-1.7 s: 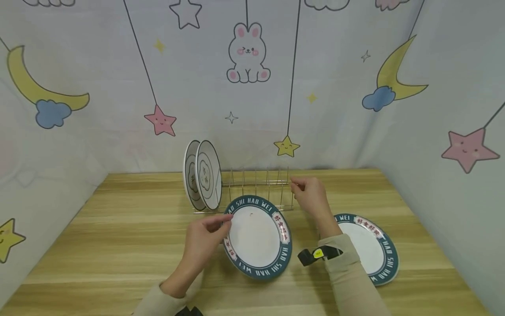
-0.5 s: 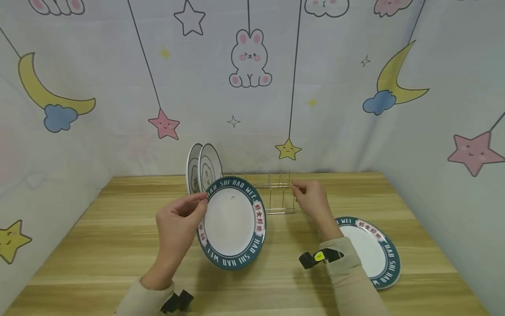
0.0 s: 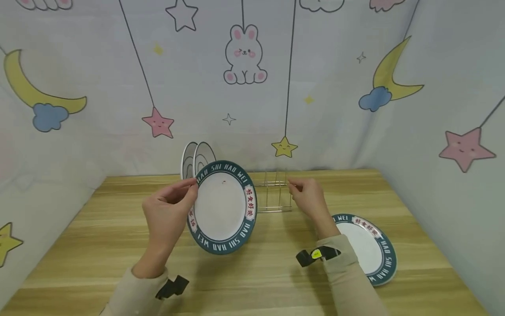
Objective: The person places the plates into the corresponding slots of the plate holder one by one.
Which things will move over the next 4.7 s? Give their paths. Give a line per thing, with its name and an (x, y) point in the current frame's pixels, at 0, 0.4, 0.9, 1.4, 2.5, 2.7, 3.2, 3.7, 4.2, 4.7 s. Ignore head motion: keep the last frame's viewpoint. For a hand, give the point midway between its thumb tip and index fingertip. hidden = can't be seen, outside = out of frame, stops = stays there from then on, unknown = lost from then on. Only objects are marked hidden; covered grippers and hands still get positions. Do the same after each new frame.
large teal-rimmed plate with lettering: (222, 207) (213, 192) (208, 177) (206, 168) (212, 176) (214, 177) (217, 179) (220, 176) stops
left hand: (192, 182) (184, 167) (179, 154) (180, 147) (196, 158) (199, 159) (204, 162) (211, 167) (213, 175) (209, 184)

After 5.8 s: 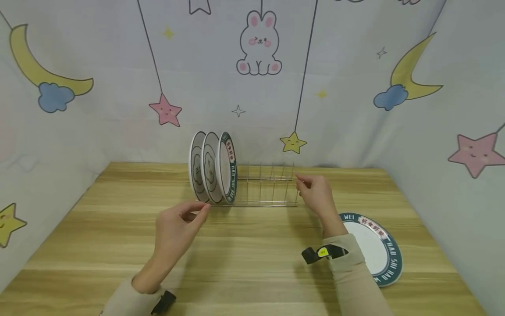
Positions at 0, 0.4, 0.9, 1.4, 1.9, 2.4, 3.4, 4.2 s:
left hand: (205, 206) (181, 195) (176, 184) (180, 177) (185, 175) (189, 175) stops
right hand: (291, 178) (291, 178) (290, 177) (290, 177) (291, 178) (290, 179) (293, 178) (316, 205)

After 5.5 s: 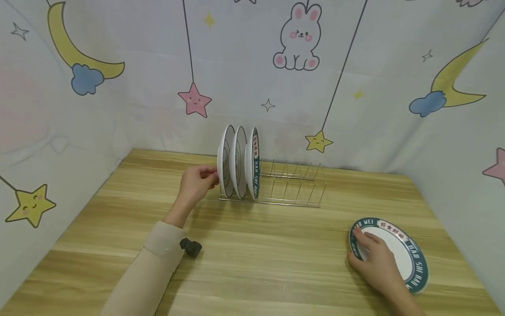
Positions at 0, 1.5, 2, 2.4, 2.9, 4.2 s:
small teal-rimmed plate with lettering: (388, 255) (363, 219) (351, 217) (339, 205) (321, 189) (286, 164)
right hand: (344, 239) (356, 215) (353, 199) (342, 187) (324, 172) (289, 150)

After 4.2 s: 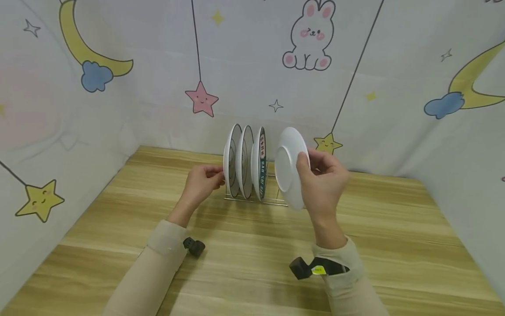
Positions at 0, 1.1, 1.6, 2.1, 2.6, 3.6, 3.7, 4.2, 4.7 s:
small teal-rimmed plate with lettering: (293, 168) (282, 172) (281, 174) (277, 170) (272, 167) stops
right hand: (297, 153) (282, 158) (280, 160) (272, 162) (263, 168) (288, 163) (293, 163) (312, 169) (329, 172)

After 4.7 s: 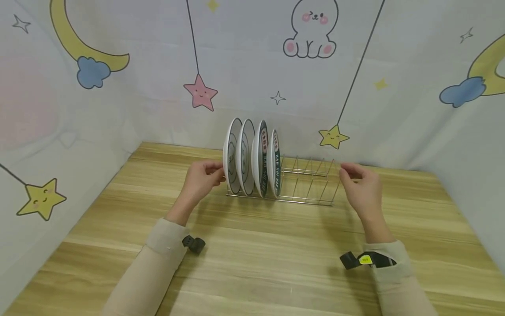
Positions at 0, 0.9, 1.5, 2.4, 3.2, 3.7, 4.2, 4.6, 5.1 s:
large teal-rimmed plate with lettering: (261, 159) (261, 159) (259, 161) (259, 169) (249, 174) (244, 175) stops
small teal-rimmed plate with lettering: (274, 163) (274, 163) (273, 167) (274, 177) (262, 186) (254, 186) (251, 187) stops
metal wire plate rack: (282, 183) (282, 183) (283, 185) (279, 201) (271, 219) (265, 223) (261, 223) stops
white plate with line drawing: (233, 156) (233, 156) (231, 158) (229, 161) (219, 160) (216, 158) stops
white plate with line drawing: (246, 157) (246, 157) (245, 159) (243, 164) (232, 166) (228, 165) stops
left hand: (223, 168) (222, 168) (214, 175) (207, 196) (243, 219) (258, 223) (261, 226) (260, 231) (259, 231)
right hand: (334, 167) (333, 176) (332, 183) (331, 208) (307, 238) (288, 252) (278, 258) (285, 253) (307, 230)

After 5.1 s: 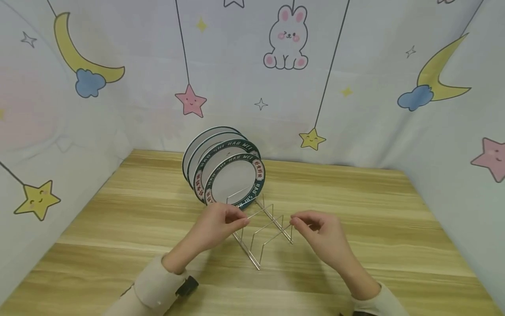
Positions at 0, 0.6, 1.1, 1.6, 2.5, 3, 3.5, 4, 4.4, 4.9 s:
large teal-rimmed plate with lettering: (227, 173) (227, 173) (228, 173) (237, 171) (257, 169) (271, 168) stops
small teal-rimmed plate with lettering: (235, 183) (235, 183) (235, 183) (242, 182) (258, 180) (271, 179) stops
metal wire plate rack: (245, 217) (245, 217) (245, 217) (249, 217) (259, 216) (269, 215) stops
white plate with line drawing: (204, 154) (204, 154) (206, 154) (222, 149) (253, 140) (272, 138) stops
white plate with line drawing: (215, 162) (215, 162) (215, 162) (228, 157) (255, 148) (272, 147) stops
left hand: (244, 222) (243, 222) (241, 221) (239, 218) (242, 214) (250, 211) stops
right hand: (287, 219) (283, 223) (282, 226) (281, 233) (277, 242) (282, 244) (280, 244) (279, 244) (280, 244) (284, 236)

